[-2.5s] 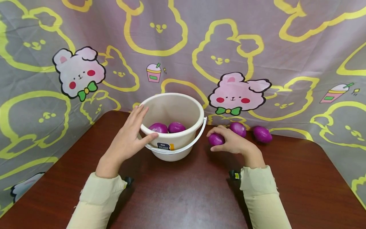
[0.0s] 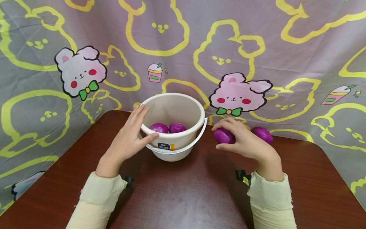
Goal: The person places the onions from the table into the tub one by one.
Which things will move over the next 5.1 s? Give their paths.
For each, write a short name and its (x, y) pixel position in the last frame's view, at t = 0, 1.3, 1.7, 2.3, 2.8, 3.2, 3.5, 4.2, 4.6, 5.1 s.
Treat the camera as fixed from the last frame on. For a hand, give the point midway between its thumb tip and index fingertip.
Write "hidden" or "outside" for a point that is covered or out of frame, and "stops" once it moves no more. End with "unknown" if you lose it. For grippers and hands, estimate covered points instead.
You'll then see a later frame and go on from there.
purple onion: (224, 135) (227, 135) (226, 135) (219, 139) (210, 142) (203, 141) (198, 138) (190, 128) (183, 125) (176, 120)
right hand: (215, 140) (216, 139) (215, 139) (208, 143) (197, 146) (191, 146) (187, 143) (180, 132) (171, 128) (165, 124)

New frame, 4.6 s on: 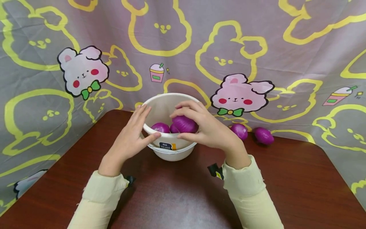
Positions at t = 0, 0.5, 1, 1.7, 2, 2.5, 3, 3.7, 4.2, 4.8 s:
purple onion: (185, 125) (178, 120) (176, 122) (177, 131) stops
right hand: (174, 128) (168, 124) (166, 125) (178, 128) (183, 125) (193, 128) (205, 126) (214, 122) (222, 119) (231, 115)

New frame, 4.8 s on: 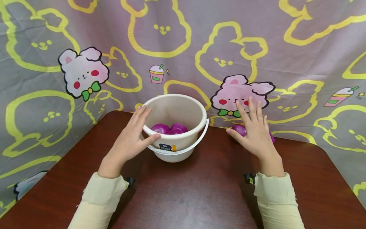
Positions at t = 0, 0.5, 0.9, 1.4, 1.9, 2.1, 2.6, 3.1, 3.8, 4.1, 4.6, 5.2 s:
purple onion: (238, 132) (238, 132) (238, 132) (238, 132) (238, 132) (238, 132) (236, 133) (234, 139) (231, 142) (233, 143) (233, 142) (234, 140)
right hand: (232, 116) (237, 118) (238, 119) (235, 120) (232, 125) (230, 127) (228, 133) (225, 141) (225, 147) (226, 148) (225, 145) (226, 141)

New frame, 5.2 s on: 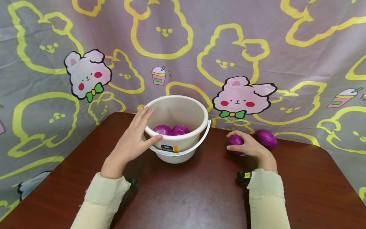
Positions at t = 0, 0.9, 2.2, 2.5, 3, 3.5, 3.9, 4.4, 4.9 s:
purple onion: (236, 141) (242, 138) (250, 135) (253, 133) (254, 133) (256, 133) (257, 133) (249, 133) (244, 134)
right hand: (228, 142) (233, 139) (241, 135) (244, 134) (243, 133) (244, 133) (245, 133) (237, 134) (231, 135)

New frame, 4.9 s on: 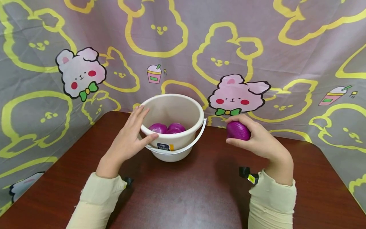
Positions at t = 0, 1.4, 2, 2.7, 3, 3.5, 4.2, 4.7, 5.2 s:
purple onion: (238, 131) (204, 125) (186, 118) (177, 119) (176, 119) (177, 124) (183, 123) stops
right hand: (226, 133) (192, 128) (173, 123) (164, 122) (165, 122) (165, 126) (176, 126) (186, 131) (194, 136)

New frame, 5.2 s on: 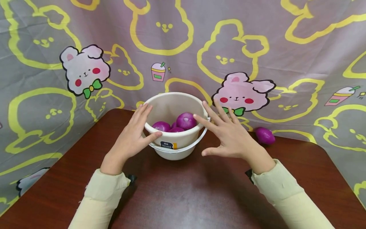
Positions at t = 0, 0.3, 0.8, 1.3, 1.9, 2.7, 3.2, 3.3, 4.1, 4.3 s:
right hand: (198, 135) (205, 137) (215, 137) unknown

